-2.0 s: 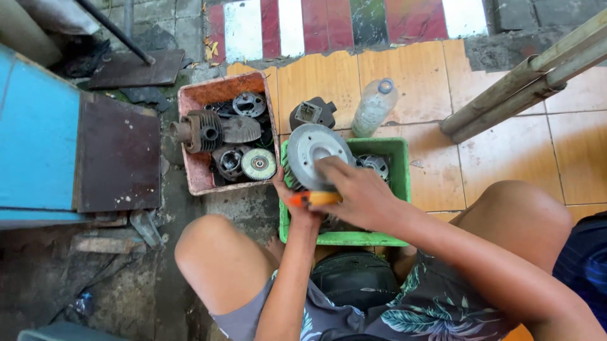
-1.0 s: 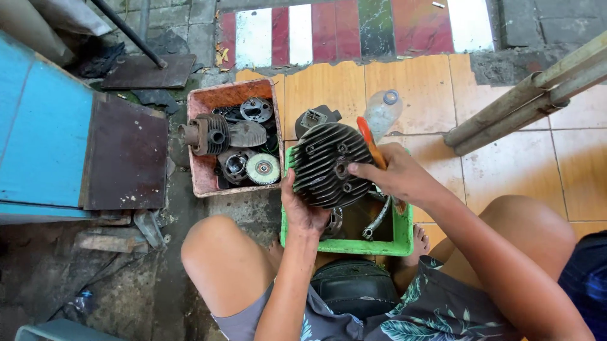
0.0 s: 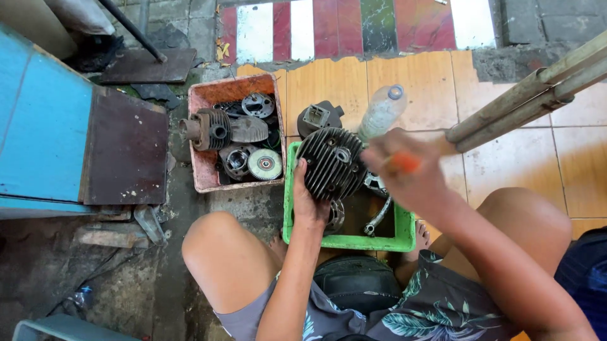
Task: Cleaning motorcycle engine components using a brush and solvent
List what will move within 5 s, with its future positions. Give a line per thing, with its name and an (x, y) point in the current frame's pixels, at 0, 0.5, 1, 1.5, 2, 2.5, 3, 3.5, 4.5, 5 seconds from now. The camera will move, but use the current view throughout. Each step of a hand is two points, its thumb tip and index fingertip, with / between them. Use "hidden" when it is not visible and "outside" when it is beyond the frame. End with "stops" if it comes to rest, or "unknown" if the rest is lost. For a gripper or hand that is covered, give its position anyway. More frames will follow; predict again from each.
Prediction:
finned metal cylinder head: (331, 164) (323, 162) (320, 164) (320, 161) (314, 160) (322, 172) stops
paintbrush with orange-tipped handle: (391, 161) (365, 187) (349, 208) (346, 208) (345, 206) (362, 189) (347, 225) (343, 231) (374, 221) (394, 194)
left hand: (303, 153)/(316, 157) (293, 156)/(308, 157) (291, 157)/(306, 156) (294, 152)/(307, 151) (294, 155)/(305, 156) (306, 160)/(315, 164) (301, 162)/(312, 165) (299, 161)/(308, 162) (293, 157)/(306, 156) (291, 160)/(304, 156)
right hand: (364, 158)/(365, 155) (355, 191)/(343, 179) (342, 207)/(337, 197) (339, 207)/(333, 200) (337, 206)/(326, 200) (350, 191)/(343, 187) (342, 220)/(333, 217) (336, 228)/(332, 227) (357, 224)/(351, 221) (373, 191)/(370, 183)

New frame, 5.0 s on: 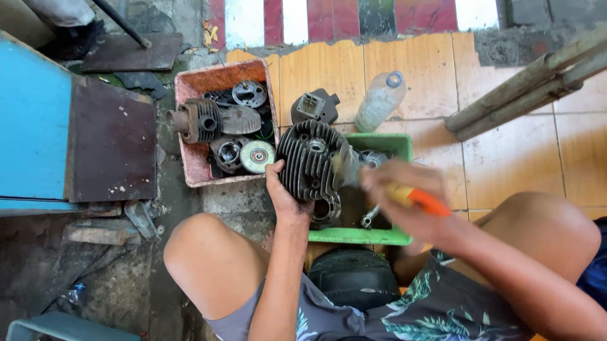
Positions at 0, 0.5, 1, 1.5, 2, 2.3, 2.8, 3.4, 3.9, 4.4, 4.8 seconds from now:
paintbrush with orange-tipped handle: (391, 190) (371, 211) (390, 187) (394, 189) (384, 203) (399, 177) (411, 150) (403, 131) (407, 143) (396, 164) (404, 144)
right hand: (368, 188)/(364, 179) (354, 207)/(352, 211) (382, 209)/(372, 190) (372, 180)/(374, 186) (367, 204)/(363, 205) (378, 181)/(370, 180) (383, 149)/(372, 147) (378, 124)/(389, 143) (387, 132)/(390, 151) (369, 154)/(381, 169) (381, 134)/(388, 149)

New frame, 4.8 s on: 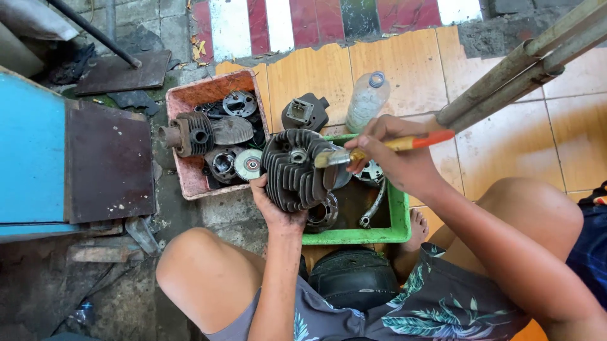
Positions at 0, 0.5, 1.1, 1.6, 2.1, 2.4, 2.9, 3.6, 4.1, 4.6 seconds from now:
finned metal cylinder head: (300, 170) (303, 176) (311, 173) (317, 178) (314, 180) (310, 175) (322, 183) (321, 181) stops
paintbrush with orange-tipped handle: (384, 147) (399, 127) (402, 129) (393, 127) (365, 162) (352, 174) (374, 158) (375, 169) (369, 170) (369, 170)
left hand: (259, 167)/(280, 155) (267, 167)/(289, 155) (276, 171)/(295, 158) (288, 173)/(300, 163) (288, 168)/(297, 166) (288, 169)/(294, 163) (295, 174)/(305, 173) (304, 179)/(303, 179) (300, 180)/(302, 174) (303, 180)/(304, 171)
right hand: (361, 138)/(369, 152) (368, 121)/(382, 138) (371, 122)/(382, 135) (369, 121)/(383, 136) (341, 164)/(347, 159) (338, 175)/(336, 171) (355, 160)/(360, 170) (360, 167)/(368, 179) (355, 169)/(362, 181) (354, 166)/(355, 176)

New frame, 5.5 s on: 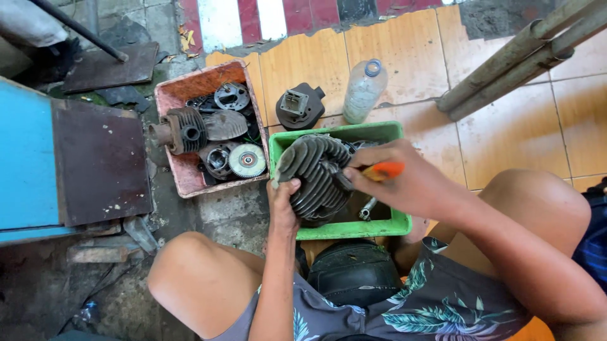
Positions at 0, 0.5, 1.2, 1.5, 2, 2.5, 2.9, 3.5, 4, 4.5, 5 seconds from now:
finned metal cylinder head: (313, 178) (315, 177) (318, 174) (319, 168) (301, 164) (301, 171) (301, 172) (299, 173) (300, 171) (305, 173) (306, 171)
paintbrush with orange-tipped handle: (363, 173) (367, 174) (367, 173) (368, 160) (354, 186) (346, 200) (342, 215) (326, 262) (347, 221) (339, 208) (350, 193)
left hand: (299, 176)/(300, 167) (298, 170)/(305, 163) (299, 174)/(305, 171) (299, 175)/(303, 169) (278, 170)/(287, 163) (274, 168)/(284, 160) (273, 170)/(283, 166) (266, 171)/(277, 166) (265, 171)/(278, 164) (274, 166)/(287, 165) (280, 161)/(291, 158)
right hand: (346, 170)/(345, 171) (347, 173)/(347, 177) (348, 171)/(352, 172) (352, 160)/(357, 161) (336, 182)/(329, 176) (340, 211)/(331, 198) (338, 223)/(329, 208) (324, 259)/(333, 259) (342, 229)/(328, 215) (321, 213)/(325, 214) (330, 195)/(345, 202)

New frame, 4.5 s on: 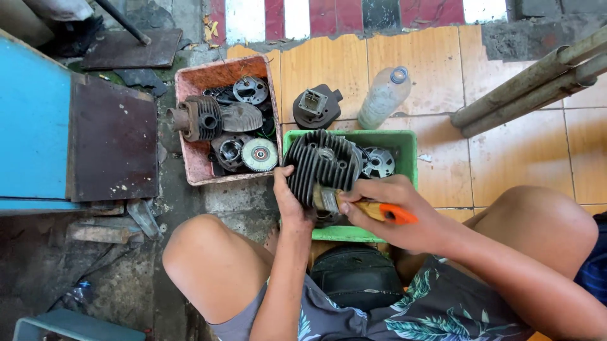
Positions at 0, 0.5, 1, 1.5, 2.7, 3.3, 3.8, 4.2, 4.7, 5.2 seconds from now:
paintbrush with orange-tipped handle: (364, 206) (374, 193) (374, 196) (361, 186) (362, 203) (346, 225) (338, 246) (364, 215) (371, 231) (374, 231)
right hand: (347, 209)/(350, 210) (354, 192)/(368, 201) (344, 206)/(358, 199) (345, 189)/(346, 193) (354, 209)/(358, 212) (339, 232)/(349, 232) (334, 244)/(340, 244) (354, 234)/(359, 229) (363, 235)/(367, 235) (358, 239)/(379, 241)

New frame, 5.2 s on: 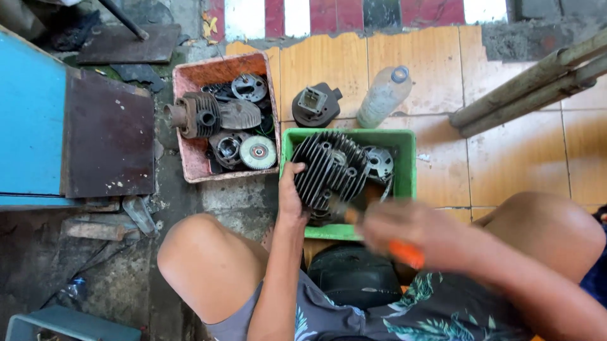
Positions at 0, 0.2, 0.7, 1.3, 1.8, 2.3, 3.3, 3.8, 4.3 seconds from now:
finned metal cylinder head: (328, 171) (331, 173) (333, 177) (334, 178) (331, 183) (327, 186) (333, 188) stops
paintbrush with orange-tipped handle: (374, 231) (378, 222) (374, 239) (425, 189) (416, 216) (433, 183) (405, 203) (412, 172) (405, 174)
left hand: (301, 164)/(309, 163) (308, 163)/(317, 160) (316, 171)/(317, 174) (304, 180)/(308, 172) (296, 183)/(301, 169) (292, 186)/(306, 168) (305, 189)/(305, 184) stops
right hand: (358, 239)/(379, 241) (368, 226)/(376, 230) (361, 239)/(372, 245) (407, 194)/(412, 199) (405, 234)/(410, 223) (419, 175)/(428, 197) (384, 196)/(401, 205) (392, 173)/(411, 182) (385, 183)/(397, 190)

